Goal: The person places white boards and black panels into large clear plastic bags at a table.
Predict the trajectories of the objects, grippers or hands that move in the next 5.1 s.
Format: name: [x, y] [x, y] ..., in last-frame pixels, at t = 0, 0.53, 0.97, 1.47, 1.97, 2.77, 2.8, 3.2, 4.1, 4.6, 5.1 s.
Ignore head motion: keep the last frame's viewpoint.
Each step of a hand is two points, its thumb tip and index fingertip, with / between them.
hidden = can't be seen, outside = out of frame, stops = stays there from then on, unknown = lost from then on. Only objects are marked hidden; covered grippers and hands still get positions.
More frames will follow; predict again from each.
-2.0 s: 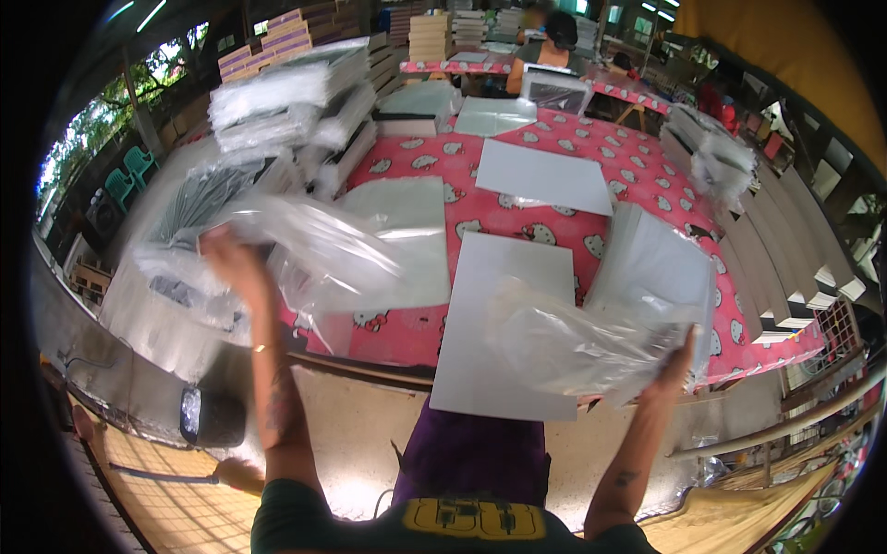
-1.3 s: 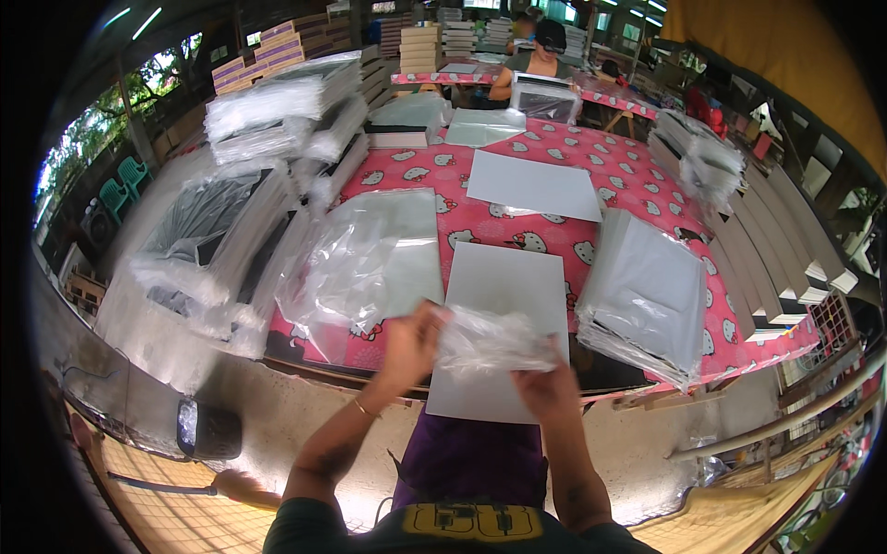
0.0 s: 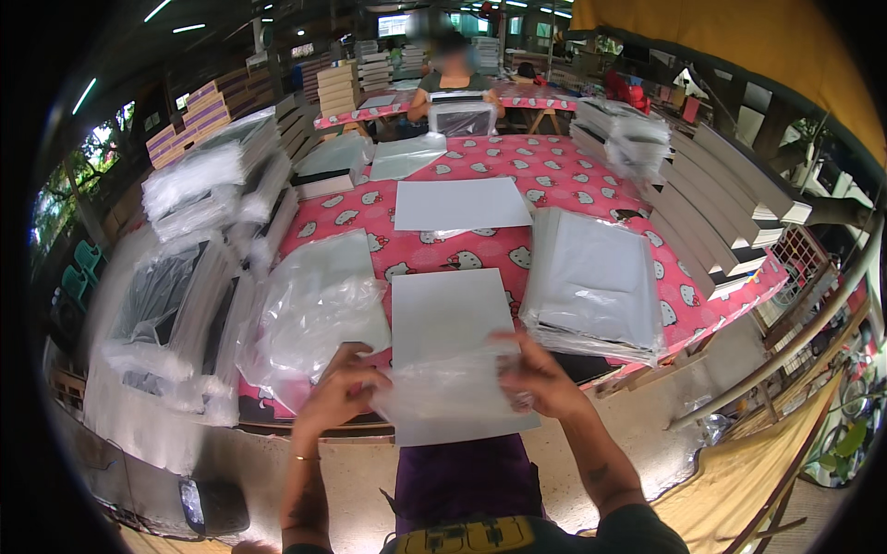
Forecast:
white board with black back: [455, 346] [455, 346] [455, 346] [455, 346] [459, 377] [451, 250] [450, 248] [604, 250] [594, 282] stops
clear plastic bag: [446, 388] [443, 374] [478, 397] [463, 443] [468, 457] [451, 255] [451, 253] [604, 252] [590, 286] stops
clear plastic bag: [316, 319] [316, 319] [316, 319] [316, 319] [316, 319] [316, 319] [316, 319] [316, 319] [306, 316] [387, 329] [449, 339]
left hand: [380, 390]/[391, 387] [320, 366]/[334, 381] [396, 390]/[410, 387] [387, 444]/[386, 434] [383, 463]/[382, 441] [383, 333]/[384, 328] [382, 330]/[383, 325] [528, 292]/[530, 290] [363, 297]/[355, 301] [426, 312]/[420, 312] [407, 346]/[403, 338]
right hand: [501, 390]/[482, 360] [541, 366]/[535, 360] [562, 372]/[548, 377] [545, 442]/[537, 423] [564, 440]/[558, 422] [511, 331]/[518, 318] [512, 329]/[522, 315] [663, 311]/[670, 296] [421, 374]/[414, 355] [473, 314]/[465, 310] [515, 335]/[508, 327]

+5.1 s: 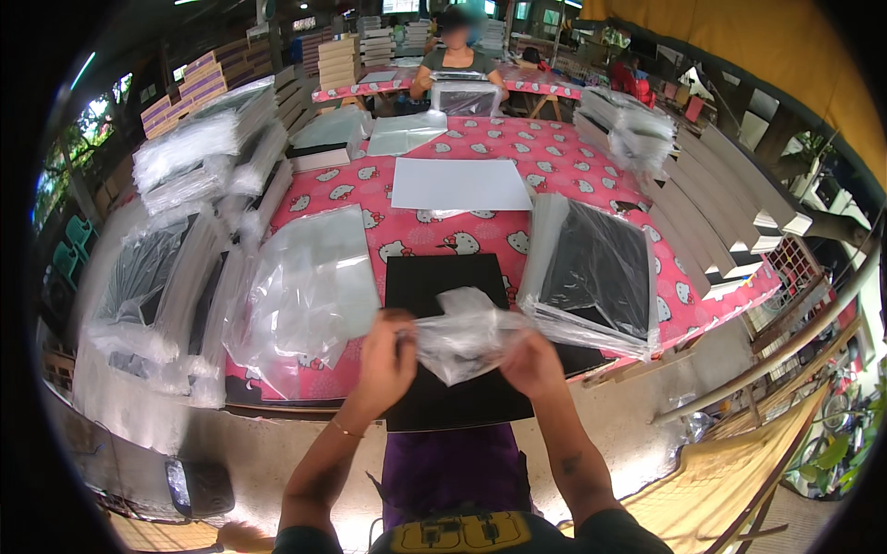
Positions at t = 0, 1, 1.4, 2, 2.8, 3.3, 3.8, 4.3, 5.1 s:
white board with black back: [452, 332] [452, 332] [452, 332] [452, 332] [453, 352] [431, 260] [439, 220] [461, 199] [597, 262]
clear plastic bag: [464, 339] [509, 388] [442, 393] [495, 424] [464, 445] [423, 231] [435, 218] [459, 202] [597, 265]
left hand: [400, 331]/[397, 323] [418, 370]/[397, 369] [355, 380]/[380, 382] [401, 446]/[413, 444] [386, 450]/[383, 424] [285, 266]/[300, 246] [356, 303]/[354, 288] [381, 270]/[383, 263] [280, 329]/[278, 329]
right hand: [513, 324]/[506, 315] [608, 350]/[564, 364] [545, 394]/[536, 402] [575, 392]/[553, 402] [551, 435]/[544, 412] [567, 252]/[552, 233] [514, 303]/[507, 301] [551, 299]/[537, 286] [668, 310]/[672, 309]

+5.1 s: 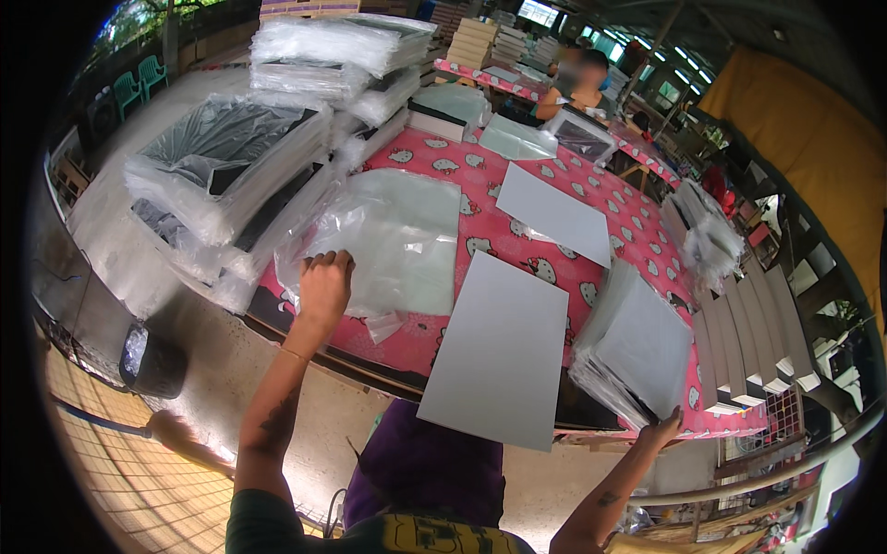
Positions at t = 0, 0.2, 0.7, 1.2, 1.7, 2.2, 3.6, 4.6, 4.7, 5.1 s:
clear plastic bag: [346, 249] [348, 265] [485, 378] [505, 371] [529, 367] [604, 390] [550, 325] [548, 418] [495, 404] [512, 431]
clear plastic bag: hidden hidden hidden hidden hidden [339, 223] [401, 249] stops
left hand: [349, 268]/[346, 267] [399, 260]/[397, 255] [501, 353]/[499, 340] [514, 328]/[506, 321] [516, 372]/[506, 364] [269, 203]/[274, 201] [481, 319]/[466, 311] [448, 423]/[446, 417] [451, 396]/[462, 403] [399, 398]/[417, 384]
right hand: [683, 406]/[684, 407] [625, 386]/[627, 379] [537, 366]/[538, 354] [560, 371]/[560, 362] [540, 381]/[532, 373] [703, 420]/[691, 409] [586, 384]/[603, 382] [610, 409]/[594, 402] [582, 436]/[570, 424] [581, 471]/[579, 472]

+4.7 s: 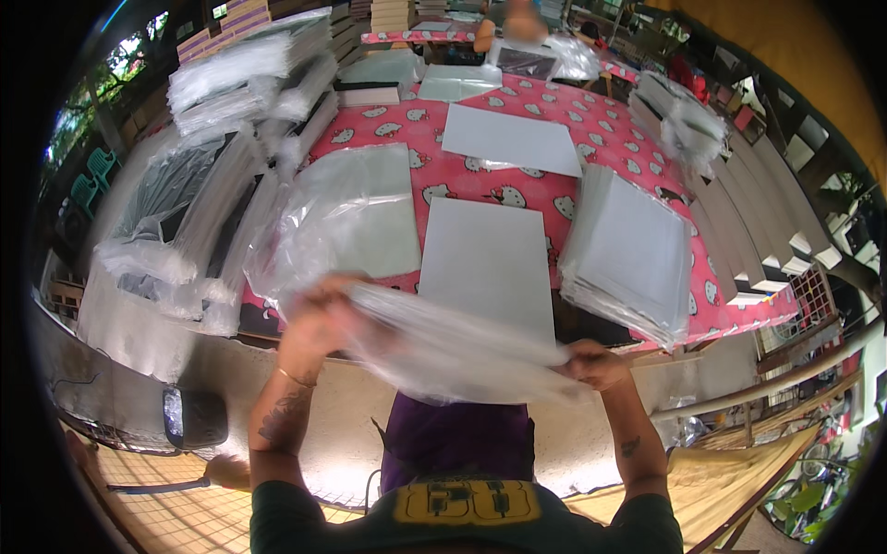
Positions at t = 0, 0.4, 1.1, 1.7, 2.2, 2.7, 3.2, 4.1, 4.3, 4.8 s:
white board with black back: [485, 284] [485, 284] [484, 303] [482, 171] [507, 147] [641, 240] [621, 248] stops
clear plastic bag: [450, 349] [487, 373] [483, 395] [488, 148] [517, 145] [642, 242] [618, 246] stops
clear plastic bag: [326, 224] [326, 224] [326, 224] [326, 224] [326, 224] [326, 224] [326, 224] [482, 270] [503, 288] [498, 285]
left hand: [386, 353]/[413, 357] [365, 369]/[382, 350] [402, 394]/[405, 377] [360, 195]/[370, 179] [431, 237]/[426, 239] [579, 247]/[578, 253] [503, 257]/[502, 256] [411, 236]/[410, 232] [479, 263]/[477, 253] [492, 269]/[485, 268]
right hand: [577, 358]/[561, 348] [584, 397]/[583, 399] [557, 391]/[560, 371] [595, 202]/[585, 190] [562, 255]/[574, 242] [683, 300]/[680, 296] [654, 323]/[663, 315] [555, 228]/[521, 227] [575, 249]/[522, 241] [552, 292]/[540, 286]

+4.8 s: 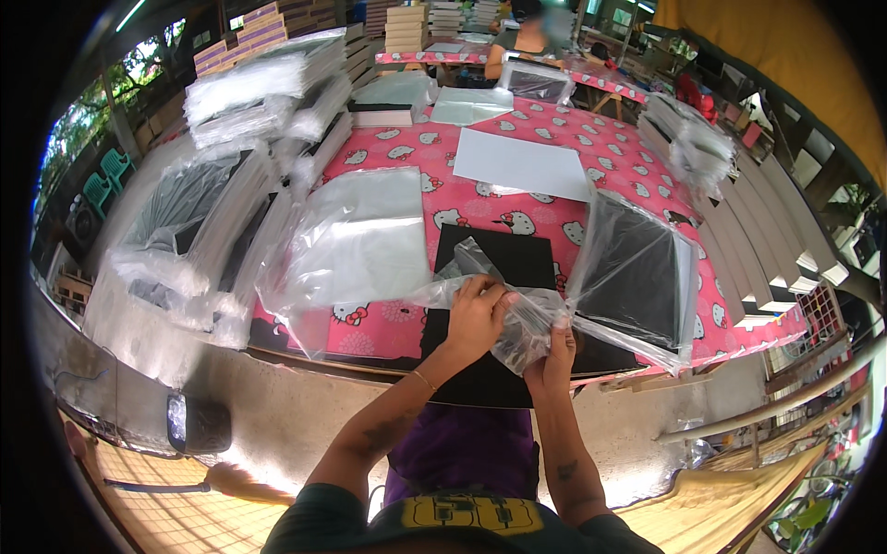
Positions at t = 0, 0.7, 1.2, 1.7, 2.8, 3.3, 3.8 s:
white board with black back: [488, 316] [488, 316] [488, 316] [488, 316] [483, 360] [495, 230] [623, 211]
clear plastic bag: [510, 312] [484, 364] [488, 376] [539, 347] [482, 395] [499, 226] [628, 216]
left hand: [506, 295]/[499, 294] [469, 326]/[464, 324] [432, 323]/[444, 311] [427, 361]/[426, 363] [334, 332]/[340, 305] [394, 302]/[400, 296] [555, 265]/[549, 259]
right hand: [564, 319]/[553, 313] [518, 353]/[519, 344] [591, 356]/[568, 345] [610, 323]/[591, 311] [676, 376]/[657, 335] [562, 321]/[551, 315] [683, 311]/[666, 311]

